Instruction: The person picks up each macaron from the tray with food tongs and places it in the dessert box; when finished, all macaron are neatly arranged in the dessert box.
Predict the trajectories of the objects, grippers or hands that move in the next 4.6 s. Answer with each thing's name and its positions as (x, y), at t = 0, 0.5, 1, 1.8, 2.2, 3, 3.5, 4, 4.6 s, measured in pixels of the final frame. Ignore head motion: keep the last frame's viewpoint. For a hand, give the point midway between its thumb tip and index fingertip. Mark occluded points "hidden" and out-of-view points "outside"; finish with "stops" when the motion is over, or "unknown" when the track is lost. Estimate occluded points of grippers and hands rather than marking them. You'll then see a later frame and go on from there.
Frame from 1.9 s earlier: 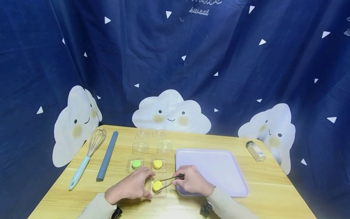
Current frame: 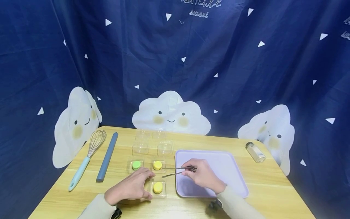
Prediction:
metal food tongs: (178, 171) (194, 155) (214, 144) (243, 152) (246, 160) (243, 165) stops
left hand: (153, 188) (153, 189) (153, 189) (153, 188) (153, 188) (152, 188) (147, 174) (136, 148) (135, 132)
right hand: (180, 172) (196, 158) (218, 148) (248, 156) (252, 162) (249, 165) (249, 156) (218, 135) (184, 123)

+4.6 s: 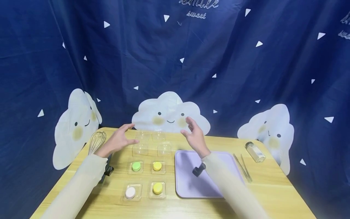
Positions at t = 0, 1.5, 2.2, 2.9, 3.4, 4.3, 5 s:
clear plastic box lid: (143, 136) (143, 136) (143, 135) (144, 129) (150, 123) (146, 130) (138, 153)
left hand: (135, 133) (140, 133) (138, 132) (139, 129) (143, 121) (141, 128) (135, 155)
right hand: (183, 123) (148, 133) (147, 132) (147, 129) (154, 121) (149, 130) (138, 155)

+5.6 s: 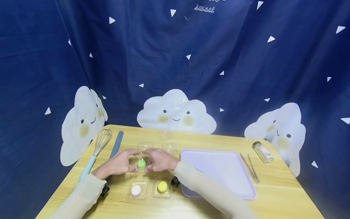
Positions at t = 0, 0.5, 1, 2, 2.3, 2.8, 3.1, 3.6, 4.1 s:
left hand: (138, 162) (138, 164) (138, 164) (138, 164) (137, 164) (137, 161) (138, 151) (146, 129) (158, 120)
right hand: (141, 162) (141, 164) (141, 164) (141, 165) (141, 165) (141, 164) (143, 156) (155, 131) (171, 120)

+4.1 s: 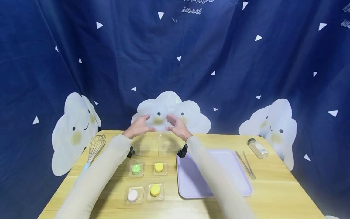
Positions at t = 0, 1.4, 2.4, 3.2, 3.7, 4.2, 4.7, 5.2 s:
clear plastic box lid: (160, 137) (161, 137) (160, 131) (159, 126) (160, 127) (160, 127) (160, 136) (162, 147)
left hand: (151, 122) (155, 140) (158, 130) (157, 126) (157, 129) (154, 129) (157, 135) (159, 148)
right hand: (165, 122) (164, 135) (163, 131) (164, 127) (165, 129) (163, 127) (161, 135) (162, 149)

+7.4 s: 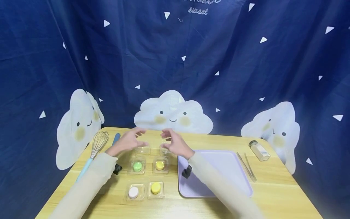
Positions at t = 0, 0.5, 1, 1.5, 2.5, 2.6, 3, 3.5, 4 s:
clear plastic box lid: (142, 148) (142, 148) (143, 147) (143, 147) (144, 126) (144, 126) (143, 126) (143, 126) (146, 130)
left hand: (146, 139) (139, 144) (140, 146) (140, 148) (139, 127) (140, 128) (140, 130) (141, 133) (139, 133)
right hand: (160, 139) (148, 138) (145, 144) (144, 145) (150, 128) (148, 127) (149, 128) (149, 129) (146, 130)

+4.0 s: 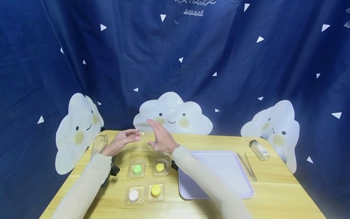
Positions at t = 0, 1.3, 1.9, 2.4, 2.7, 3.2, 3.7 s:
clear plastic box lid: (144, 132) (138, 170) (134, 189) (134, 192) stops
left hand: (138, 135) (135, 169) (133, 190) (134, 193) (134, 192) (132, 193) (131, 195)
right hand: (145, 132) (139, 169) (137, 190) (138, 194) (138, 193) (136, 195) (135, 197)

